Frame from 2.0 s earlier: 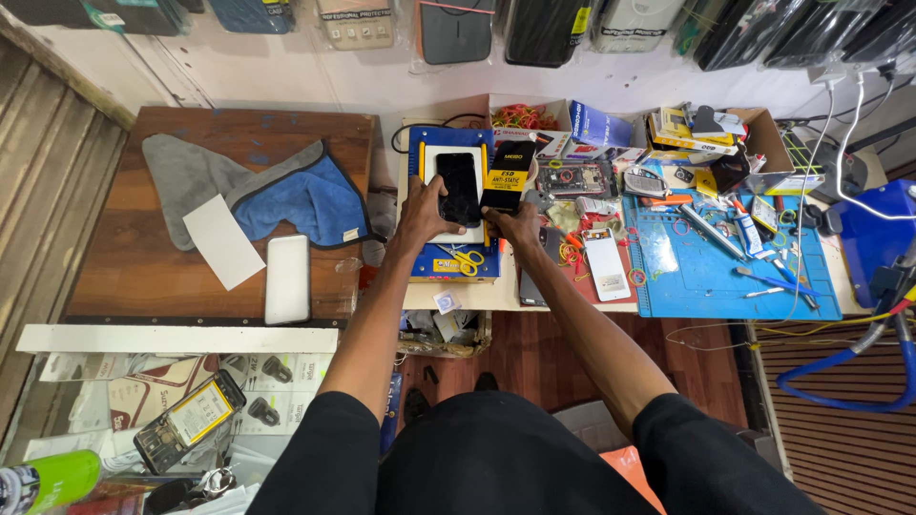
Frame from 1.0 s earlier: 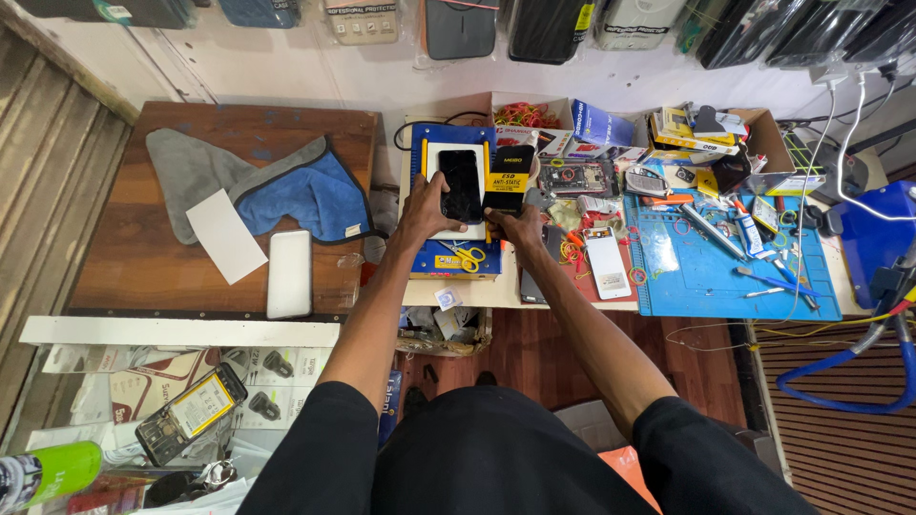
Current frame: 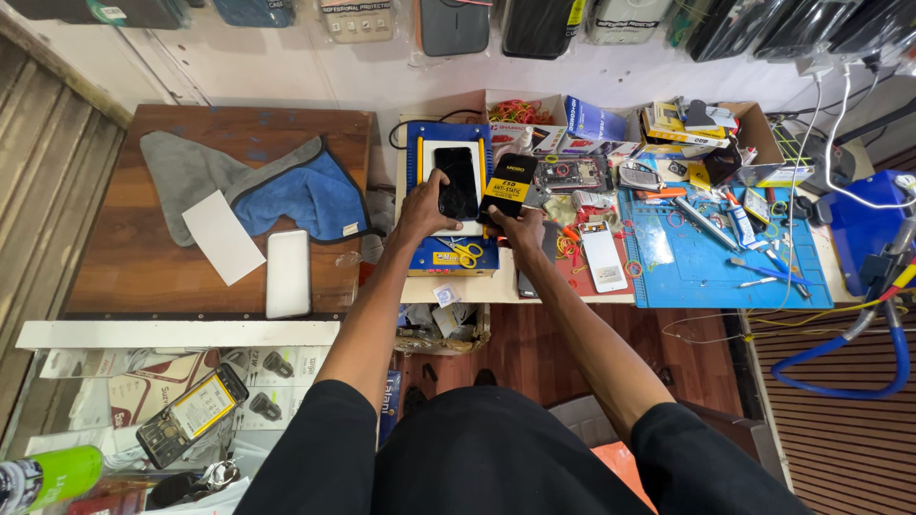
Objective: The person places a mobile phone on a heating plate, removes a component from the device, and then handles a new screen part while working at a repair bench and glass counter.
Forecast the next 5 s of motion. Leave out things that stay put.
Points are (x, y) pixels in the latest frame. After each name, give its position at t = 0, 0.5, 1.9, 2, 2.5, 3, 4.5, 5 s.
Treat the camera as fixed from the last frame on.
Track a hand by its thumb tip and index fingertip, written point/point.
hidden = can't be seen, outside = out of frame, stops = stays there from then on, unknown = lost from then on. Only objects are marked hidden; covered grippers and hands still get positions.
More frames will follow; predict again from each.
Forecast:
black screen protector with yellow label: (508, 187) (514, 199) (519, 227) (518, 229) (505, 245) (478, 264) (471, 260) (483, 261)
left hand: (461, 230)/(446, 184) (461, 221)/(447, 209) (481, 230)/(464, 235) (473, 234)/(461, 234) (466, 232)/(460, 230) (453, 223)/(448, 222) (446, 226)/(435, 228) (456, 231)/(443, 231)
right hand: (490, 209)/(495, 212) (491, 223)/(500, 221) (489, 226)/(482, 234) (500, 222)/(486, 239) (497, 200)/(501, 208) (479, 235)/(489, 229) (469, 235)/(479, 229) (480, 237)/(488, 232)

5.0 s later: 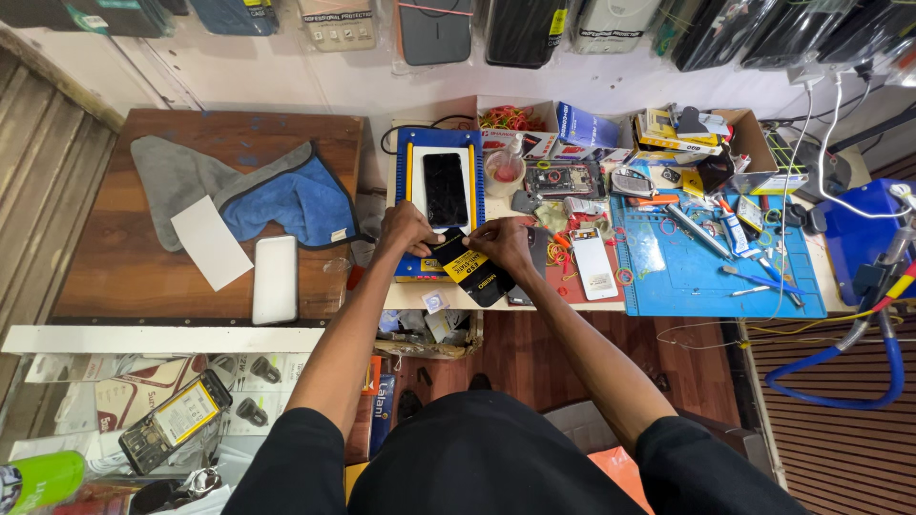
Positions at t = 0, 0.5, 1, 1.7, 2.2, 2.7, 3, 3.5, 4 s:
black screen protector with yellow label: (469, 267) (471, 265) (446, 266) (402, 254) (394, 242) (392, 230) (389, 224) stops
left hand: (442, 238)/(429, 237) (442, 235)/(430, 236) (419, 232)/(420, 228) (422, 211)/(413, 206) (420, 205)/(411, 199) (422, 197)/(417, 190) (424, 196)/(416, 190) (419, 191)/(412, 188) (417, 189)/(410, 186)
right hand: (466, 244)/(475, 238) (468, 240)/(477, 236) (444, 242)/(454, 239) (450, 233)/(458, 231) (450, 220)/(455, 213) (453, 221)/(455, 211) stops

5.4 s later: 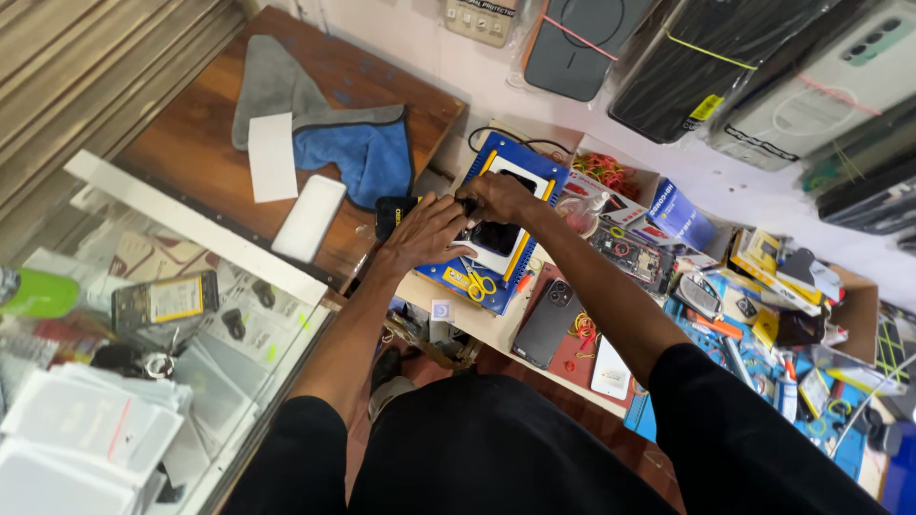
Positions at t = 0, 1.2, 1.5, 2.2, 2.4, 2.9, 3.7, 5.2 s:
black screen protector with yellow label: (418, 216) (431, 199) (448, 194) (438, 203) (437, 204) (437, 200) (441, 197) (463, 166)
left hand: (469, 257)/(462, 226) (470, 241)/(472, 226) (461, 204)/(443, 166) (478, 202)/(470, 171) (482, 196)/(470, 170) (484, 191)/(470, 171) (485, 187)/(473, 172) (498, 155)/(496, 140)
right hand: (475, 220)/(462, 194) (481, 205)/(464, 191) (486, 206)/(469, 190) (505, 191)/(511, 176) stops

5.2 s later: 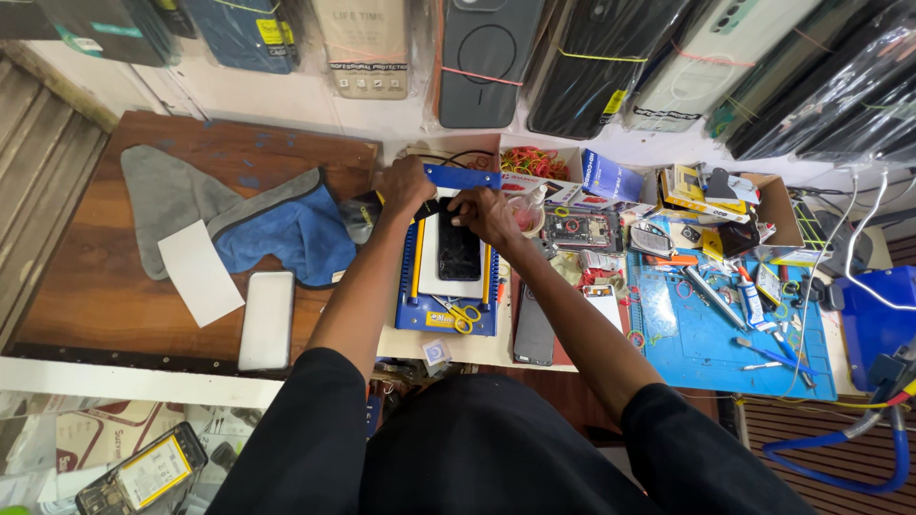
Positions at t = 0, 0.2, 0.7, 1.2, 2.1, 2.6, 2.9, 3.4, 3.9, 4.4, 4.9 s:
black screen protector with yellow label: (396, 213) (391, 218) (389, 230) (393, 248) (410, 278) (407, 286) (408, 288) (404, 303) (402, 309) (417, 328) (448, 332)
left hand: (427, 191)/(419, 176) (430, 196)/(413, 178) (431, 209)/(409, 190) (431, 222)/(408, 206) (432, 244)/(410, 232) (426, 251)/(405, 245) (425, 251)/(404, 244) (424, 269)/(402, 260) (422, 276)/(403, 261) (428, 292)/(410, 280) (435, 302)/(418, 295)
right hand: (456, 222)/(453, 206) (456, 221)/(453, 206) (453, 221)/(451, 207) (450, 224)/(449, 210) (456, 256)/(450, 248) (451, 267)/(446, 257) (449, 274)/(444, 263) (450, 278)/(443, 267) (448, 281)/(447, 278) (427, 303)/(434, 319) (449, 302)/(453, 306)

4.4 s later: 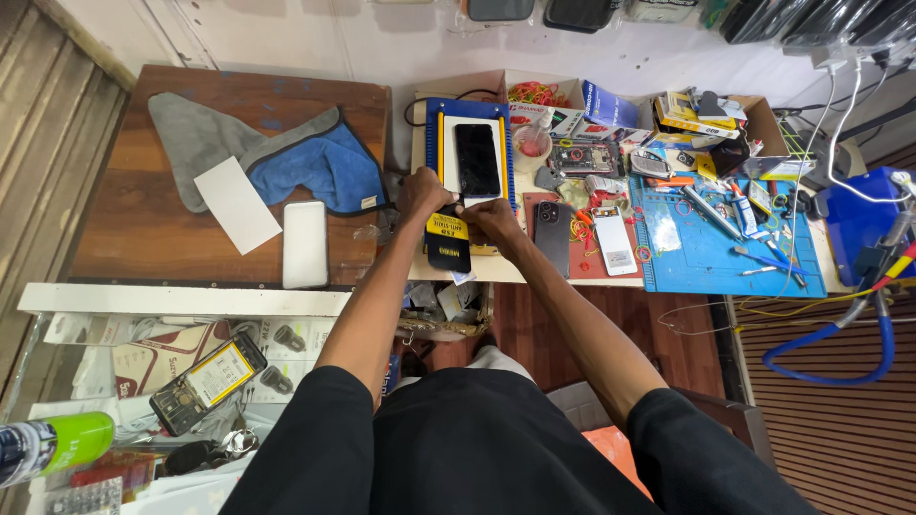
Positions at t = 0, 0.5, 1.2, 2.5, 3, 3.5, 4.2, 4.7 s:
black screen protector with yellow label: (448, 235) (476, 238) (515, 232) (519, 227) (509, 230) (509, 232) (518, 221) (518, 217)
left hand: (456, 200)/(438, 193) (465, 206)/(448, 203) (481, 202)/(468, 192) (513, 171)/(477, 133) (496, 178)/(463, 145) (501, 178)/(465, 157) (483, 203)/(475, 145) (487, 204)/(469, 163)
right hand: (457, 209)/(464, 225) (475, 212)/(478, 217) (506, 207)/(516, 206) (511, 216)/(513, 202) (497, 217)/(509, 205) (497, 219)/(507, 207) (509, 205)/(513, 201) (506, 204)/(518, 190)

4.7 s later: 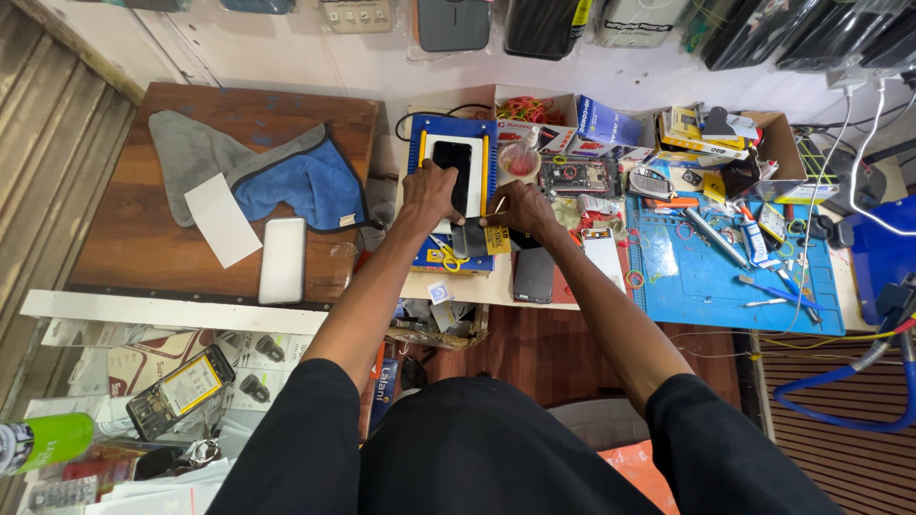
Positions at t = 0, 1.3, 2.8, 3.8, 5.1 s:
black screen protector with yellow label: (497, 239) (499, 227) (490, 178) (485, 161) (489, 140)
left hand: (463, 226)/(446, 183) (464, 229)/(449, 197) (437, 181)/(430, 171) (438, 166)/(431, 151) (437, 157)/(444, 138)
right hand: (484, 225)/(499, 212) (494, 244)/(514, 252) (479, 215)/(488, 205) (476, 194)/(488, 187) (477, 163)/(492, 159)

